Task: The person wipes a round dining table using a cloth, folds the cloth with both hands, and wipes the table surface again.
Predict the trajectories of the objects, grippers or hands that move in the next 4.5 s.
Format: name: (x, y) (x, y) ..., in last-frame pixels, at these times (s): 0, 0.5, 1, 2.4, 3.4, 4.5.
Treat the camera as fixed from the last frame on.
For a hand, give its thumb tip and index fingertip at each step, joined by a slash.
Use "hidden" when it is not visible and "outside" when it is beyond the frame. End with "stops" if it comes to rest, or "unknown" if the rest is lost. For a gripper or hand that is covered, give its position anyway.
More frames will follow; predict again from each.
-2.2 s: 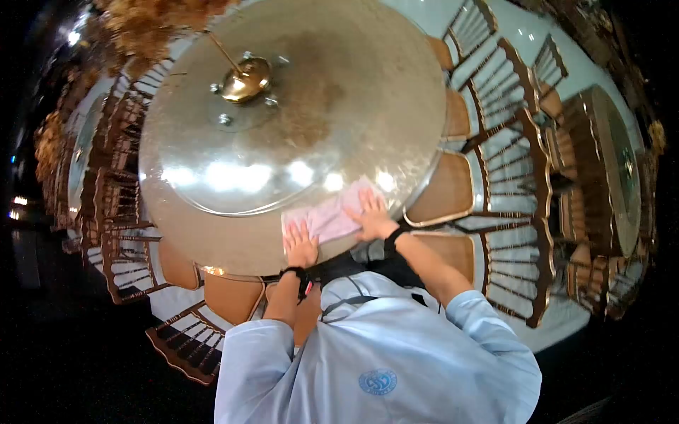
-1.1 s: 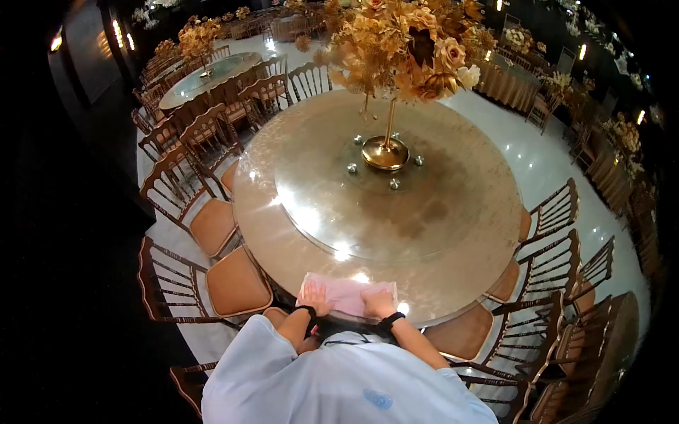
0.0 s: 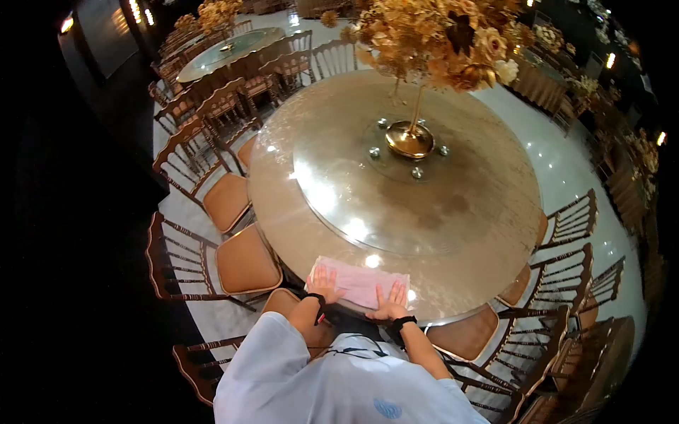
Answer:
pink cloth: (359, 284) (358, 283) (357, 281) (358, 282) (359, 274) (359, 268)
right hand: (366, 317)/(379, 286) (364, 306)/(380, 282) (368, 301)/(379, 281) unknown

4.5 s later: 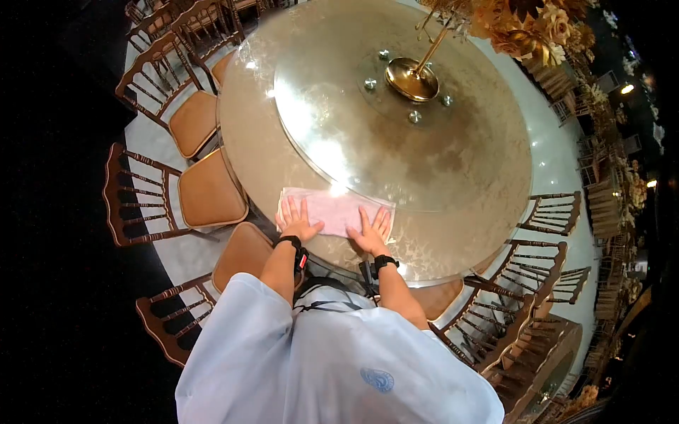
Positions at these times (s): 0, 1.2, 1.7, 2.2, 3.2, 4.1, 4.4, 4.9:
right hand: (346, 232)/(361, 207) (346, 238)/(368, 209) (346, 238)/(369, 208) (354, 228)/(380, 206) (358, 224)/(378, 204) (357, 222)/(371, 202) (357, 219)/(366, 200) unknown

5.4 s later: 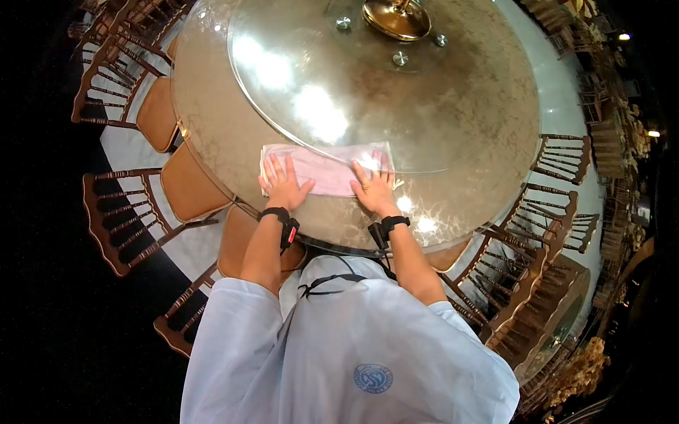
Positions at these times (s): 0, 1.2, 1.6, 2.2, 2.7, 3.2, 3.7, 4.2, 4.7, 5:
pink cloth: (327, 170) (326, 164) (326, 164) (328, 164) (327, 163) (327, 164) (329, 163) (327, 175) (331, 186) (332, 187)
right hand: (352, 183)/(352, 163) (352, 181)/(350, 163) (352, 179)/(349, 163) (352, 178)/(347, 162) (353, 179)/(347, 164) (351, 184)/(349, 161) (344, 196)/(348, 171) (345, 209)/(350, 182) (343, 217)/(352, 203) (351, 216)/(352, 210)

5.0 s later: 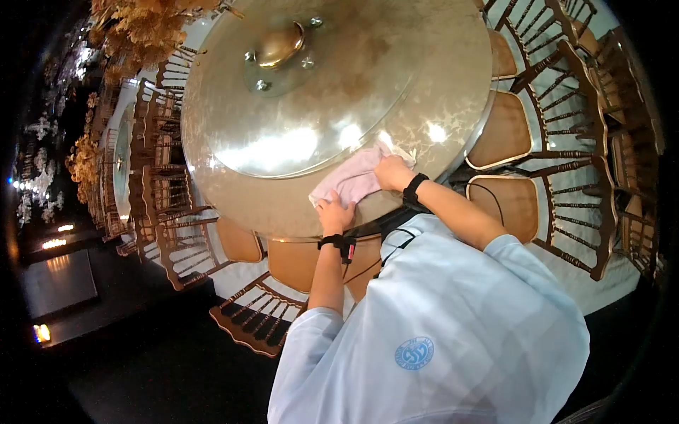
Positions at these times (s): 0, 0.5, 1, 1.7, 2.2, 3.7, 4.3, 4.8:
pink cloth: (356, 176) (359, 175) (351, 175) (353, 176) (353, 174) (353, 174) (364, 163) (387, 154)
left hand: (354, 204)/(331, 190) (353, 206)/(331, 190) (351, 208)/(332, 191) (339, 215)/(334, 191) (335, 213)/(334, 190) (338, 216)/(332, 188) (356, 206)/(347, 186) (374, 193)/(369, 176)
right hand: (385, 181)/(384, 176) (380, 189)/(384, 180) (371, 176)/(367, 166) (377, 175)/(366, 164) (380, 174)/(366, 164) (381, 169)/(366, 163) (395, 154)/(381, 146) (422, 165)/(412, 149)

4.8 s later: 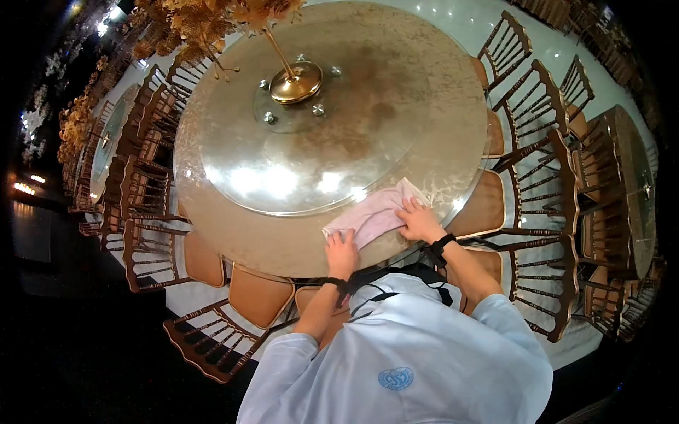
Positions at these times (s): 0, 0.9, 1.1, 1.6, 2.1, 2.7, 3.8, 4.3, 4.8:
pink cloth: (373, 214) (330, 224) (338, 223) (389, 213) (382, 225) (362, 211) (344, 205) (349, 228) (334, 228)
left hand: (354, 248)/(353, 231) (321, 244)/(317, 229) (325, 244)/(321, 228) (365, 241)/(366, 230) (353, 256)/(356, 246) (331, 229)/(331, 221) (325, 231)/(319, 215) (332, 259)/(324, 244) (310, 255)/(301, 240)
right hand: (404, 229)/(396, 214) (354, 240)/(341, 227) (364, 237)/(353, 223) (414, 223)/(408, 210) (408, 234)/(401, 222) (389, 226)/(380, 208) (372, 217)/(367, 196) (378, 244)/(371, 222) (362, 249)/(357, 227)

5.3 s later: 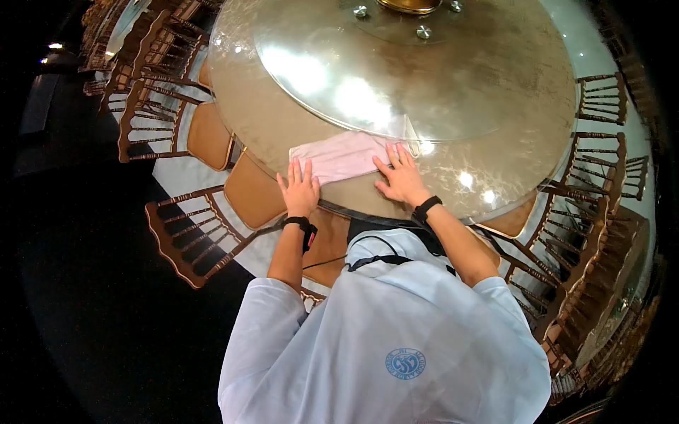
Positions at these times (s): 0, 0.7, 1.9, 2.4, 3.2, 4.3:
pink cloth: (346, 155) (320, 131) (441, 164) (396, 173) (396, 170) (394, 159)
left hand: (314, 179)/(308, 159) (299, 147)/(288, 130) (401, 184)/(400, 174) (345, 182)/(346, 175) (382, 184)/(353, 156) unknown
right hand: (377, 182)/(375, 157) (339, 154)/(339, 127) (469, 203)/(466, 179) (426, 196)/(429, 180) (418, 181)/(428, 154) (417, 167)/(420, 142)

